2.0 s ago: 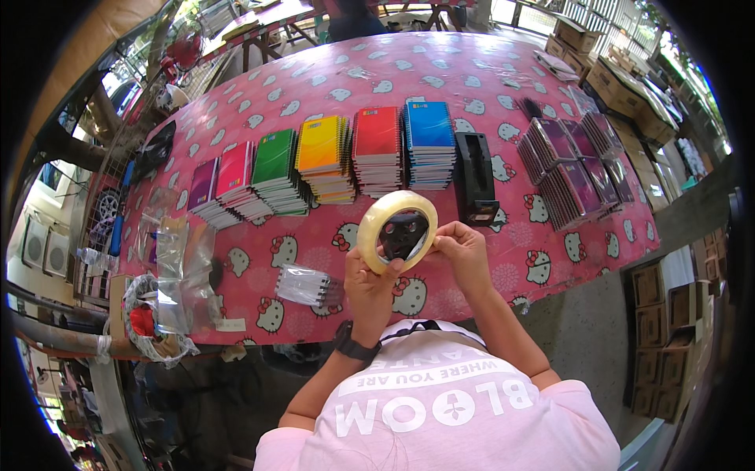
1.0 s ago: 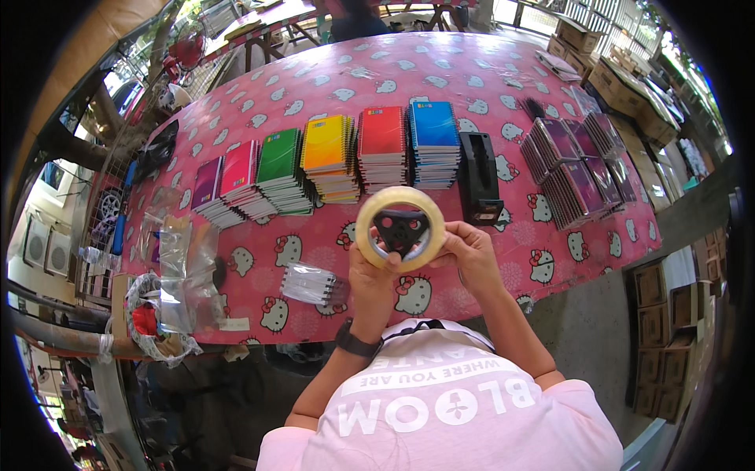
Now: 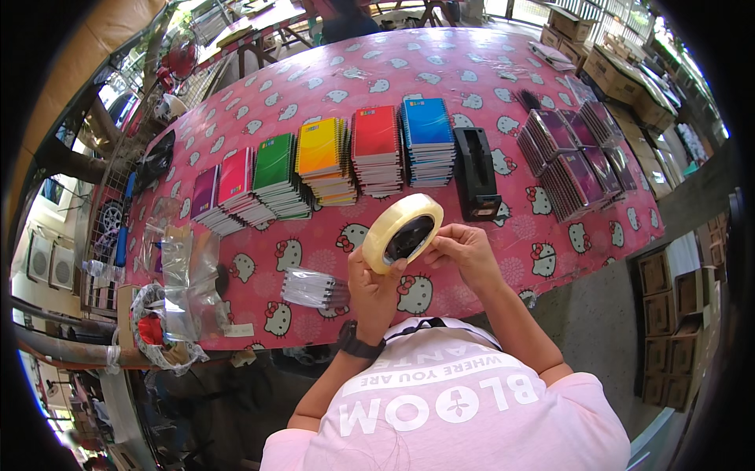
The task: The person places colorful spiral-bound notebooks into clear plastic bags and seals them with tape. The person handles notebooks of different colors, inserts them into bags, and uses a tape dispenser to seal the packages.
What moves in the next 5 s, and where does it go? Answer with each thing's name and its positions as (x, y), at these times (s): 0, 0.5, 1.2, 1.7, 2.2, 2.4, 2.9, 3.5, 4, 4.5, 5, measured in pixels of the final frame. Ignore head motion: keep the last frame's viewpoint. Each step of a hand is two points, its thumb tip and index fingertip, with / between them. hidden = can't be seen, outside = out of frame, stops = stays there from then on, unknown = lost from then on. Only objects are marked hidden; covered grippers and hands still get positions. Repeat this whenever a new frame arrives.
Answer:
roll of clear tape: (403, 233) (387, 229) (398, 235) (437, 255) (471, 238) (486, 181) (476, 144) (480, 156) stops
small tape end tab: hidden (429, 240) (445, 229) (489, 232) hidden hidden hidden hidden (500, 214) (425, 283) (366, 349)
left hand: (404, 263)/(375, 241) (384, 250)/(374, 235) (387, 254)/(385, 240) (412, 263)/(427, 260) (452, 247)/(445, 221) (431, 233)/(421, 213) (406, 271)/(397, 253) (398, 281)/(394, 263) (409, 284)/(406, 267) (414, 286)/(409, 265) (352, 356)/(354, 355)
right hand: (434, 237)/(428, 238) (430, 239)/(427, 239) (452, 228)/(455, 228) (499, 227)/(501, 221) (490, 232)/(483, 220) (503, 178)/(504, 178) (473, 146)/(485, 140) (492, 176)/(495, 165) (497, 224)/(496, 216) (421, 279)/(420, 267) (361, 340)/(361, 339)

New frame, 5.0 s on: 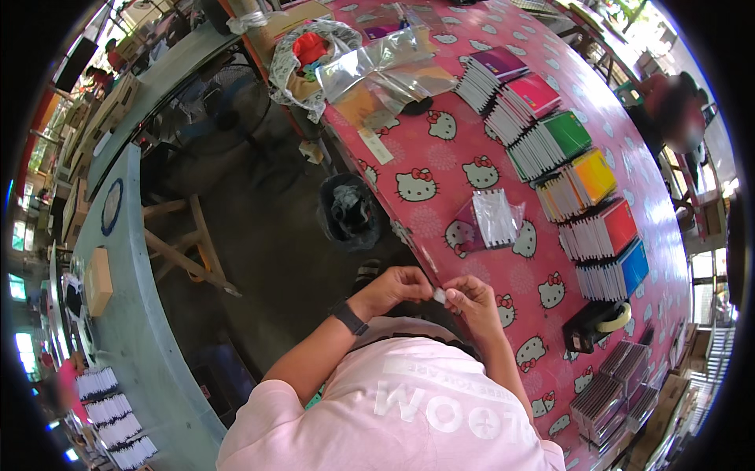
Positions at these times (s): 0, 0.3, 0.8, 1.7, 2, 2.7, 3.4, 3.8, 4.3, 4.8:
plastic-wrapped notebook pack: (487, 221) (487, 221) (487, 221) (487, 221) (487, 221) (487, 221) (487, 221) (514, 250) (527, 275) (519, 270)
small tape end tab: (440, 296) (352, 226) hidden hidden hidden hidden hidden hidden hidden hidden
left hand: (425, 284)/(425, 285) (349, 226)/(349, 224) (362, 178)/(365, 174) (338, 241)/(337, 235) (372, 248)/(370, 244) (380, 264)/(378, 260) (414, 240)/(452, 198) (493, 270)/(513, 219) (509, 265)/(532, 238) (512, 260)/(526, 253)
right hand: (450, 289)/(446, 286) (437, 267)/(435, 264) (390, 271)/(397, 264) (383, 305)/(385, 304) (420, 333)/(422, 333) (429, 348)/(433, 348) (474, 305)/(506, 286) (498, 276)/(527, 258) (531, 283)/(539, 267) (522, 266)/(527, 260)

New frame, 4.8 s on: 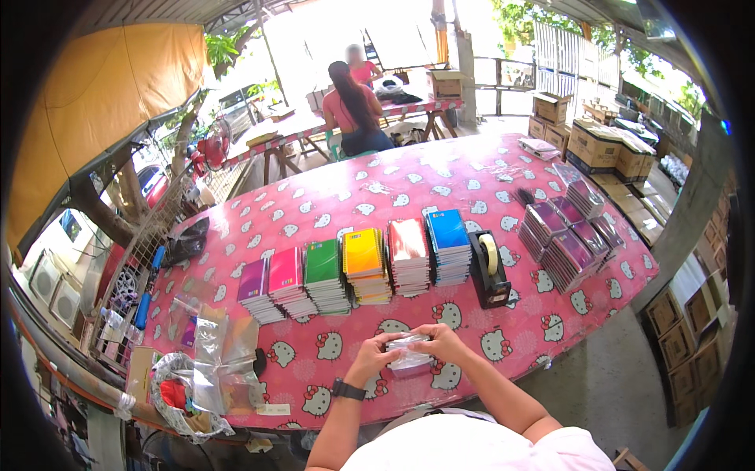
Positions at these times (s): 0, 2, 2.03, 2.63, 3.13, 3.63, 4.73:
plastic-wrapped notebook pack: (408, 354) (410, 359) (411, 360) (413, 357) (412, 357) (420, 358) (583, 194)
left hand: (403, 353)/(403, 337) (421, 394)/(410, 356) (424, 393)/(412, 354) (425, 390)/(417, 352) unknown
right hand: (411, 346)/(409, 338) (446, 302)/(445, 300) (468, 291)/(469, 291) (487, 313)/(486, 314) (414, 354)/(424, 335) (411, 348)/(416, 348) (559, 221)/(570, 196)

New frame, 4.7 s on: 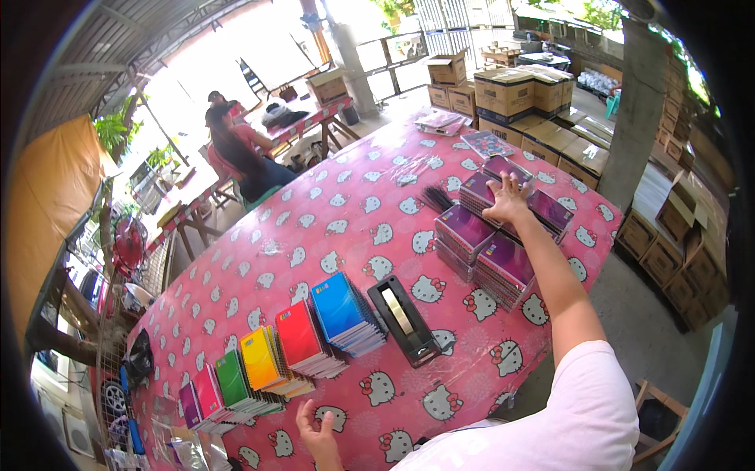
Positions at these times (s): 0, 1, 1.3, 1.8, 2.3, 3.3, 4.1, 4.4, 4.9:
clear plastic bag: hidden hidden hidden hidden hidden (223, 468) (211, 410) (231, 454) (261, 446)
left hand: (335, 412)/(316, 399) (331, 441)/(309, 432) (341, 427)/(318, 419) (361, 430)/(341, 419) (260, 467)/(246, 466) outside outside outside (274, 460)/(282, 455)
right hand: (486, 216)/(491, 179) (497, 165)/(510, 149) (500, 171)/(507, 159) (532, 296)/(530, 296) outside outside (252, 391)/(250, 393) outside outside

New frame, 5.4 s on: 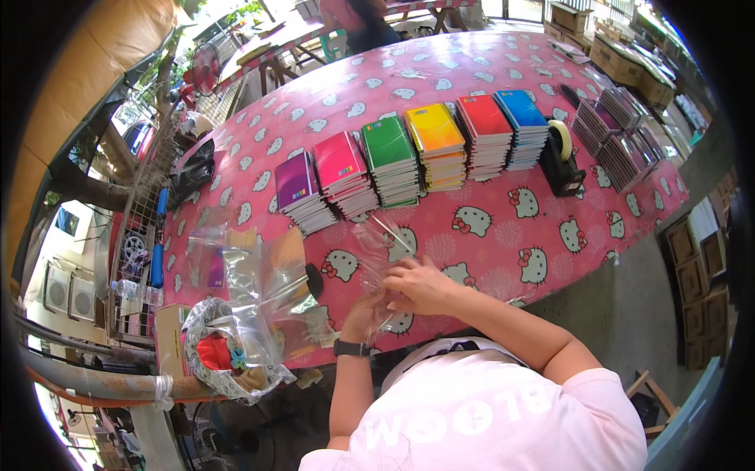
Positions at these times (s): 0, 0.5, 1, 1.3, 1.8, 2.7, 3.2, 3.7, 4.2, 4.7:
clear plastic bag: (385, 268) (389, 277) (414, 268) (414, 273) (411, 263) (381, 291) (392, 255) stops
purple spiral notebook: (294, 180) (294, 180) (294, 180) (294, 180) (294, 180) (293, 178) (290, 184) (383, 263) (408, 283) (395, 262)
pink spiral notebook: (337, 159) (337, 159) (337, 159) (337, 159) (337, 159) (337, 159) (337, 159) (331, 152) (406, 249) (422, 267)
left hand: (376, 288)/(385, 284) (363, 266)/(369, 262) (367, 263)/(369, 251) (384, 276)/(387, 267) (364, 281)/(349, 265) (425, 288)/(406, 261) (393, 268)/(367, 245) (382, 265)/(382, 256) (392, 266)/(398, 264) (413, 270)/(407, 258)
right hand: (395, 306)/(395, 289) (406, 298)/(393, 267) (438, 296)/(441, 275) (426, 301)/(426, 283) (449, 263)/(450, 234) (304, 199)/(297, 188) (301, 200)/(296, 193) (326, 188)/(325, 174) (430, 245)/(432, 231) (376, 176)/(365, 156)

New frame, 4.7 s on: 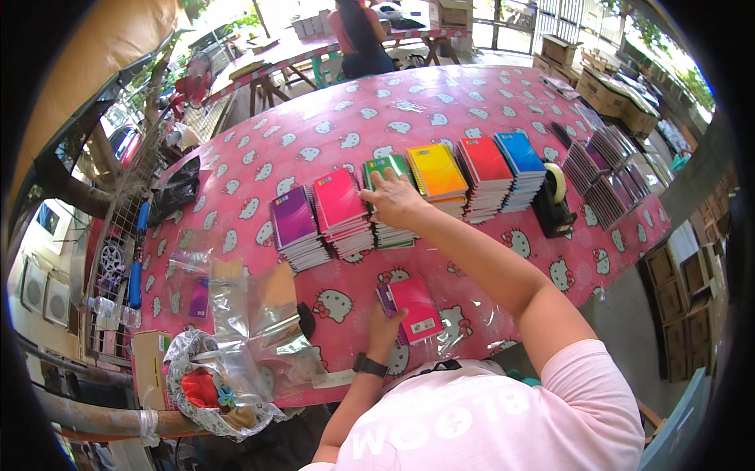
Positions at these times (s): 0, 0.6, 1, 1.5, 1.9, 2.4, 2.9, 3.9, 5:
purple spiral notebook: (388, 304) (383, 302) (380, 301) (381, 300) (380, 299) (381, 298) (381, 301) hidden (414, 295)
green spiral notebook: (387, 177) (389, 197) (409, 309) (412, 308) (413, 308) (418, 335) (420, 334) hidden (422, 304)
yellow spiral notebook: (436, 171) (436, 171) (436, 171) (436, 169) (445, 153) (413, 296) (415, 295) (421, 283) (428, 310)
red spiral notebook: (485, 159) (485, 159) (485, 159) (485, 159) (485, 159) (485, 159) (479, 156) (403, 307) (428, 315)
blue spiral notebook: (519, 153) (519, 153) (519, 153) (519, 153) (519, 153) (519, 153) (519, 153) (513, 147) (430, 326)
left hand: (405, 311)/(399, 300) (394, 305)/(393, 299) (402, 308)/(397, 301) (400, 304)/(397, 300) (395, 304)/(396, 299) (398, 306)/(396, 295) (405, 308)/(396, 297) (400, 308)/(388, 293) (424, 338)/(397, 287)
right hand: (374, 218)/(364, 196) (421, 201)/(427, 195) (431, 233)/(433, 225) (434, 188)/(428, 180) (462, 174)/(463, 160) (441, 297)/(441, 293) (481, 169)/(482, 157) (507, 154)/(510, 151) (442, 329)/(439, 270)

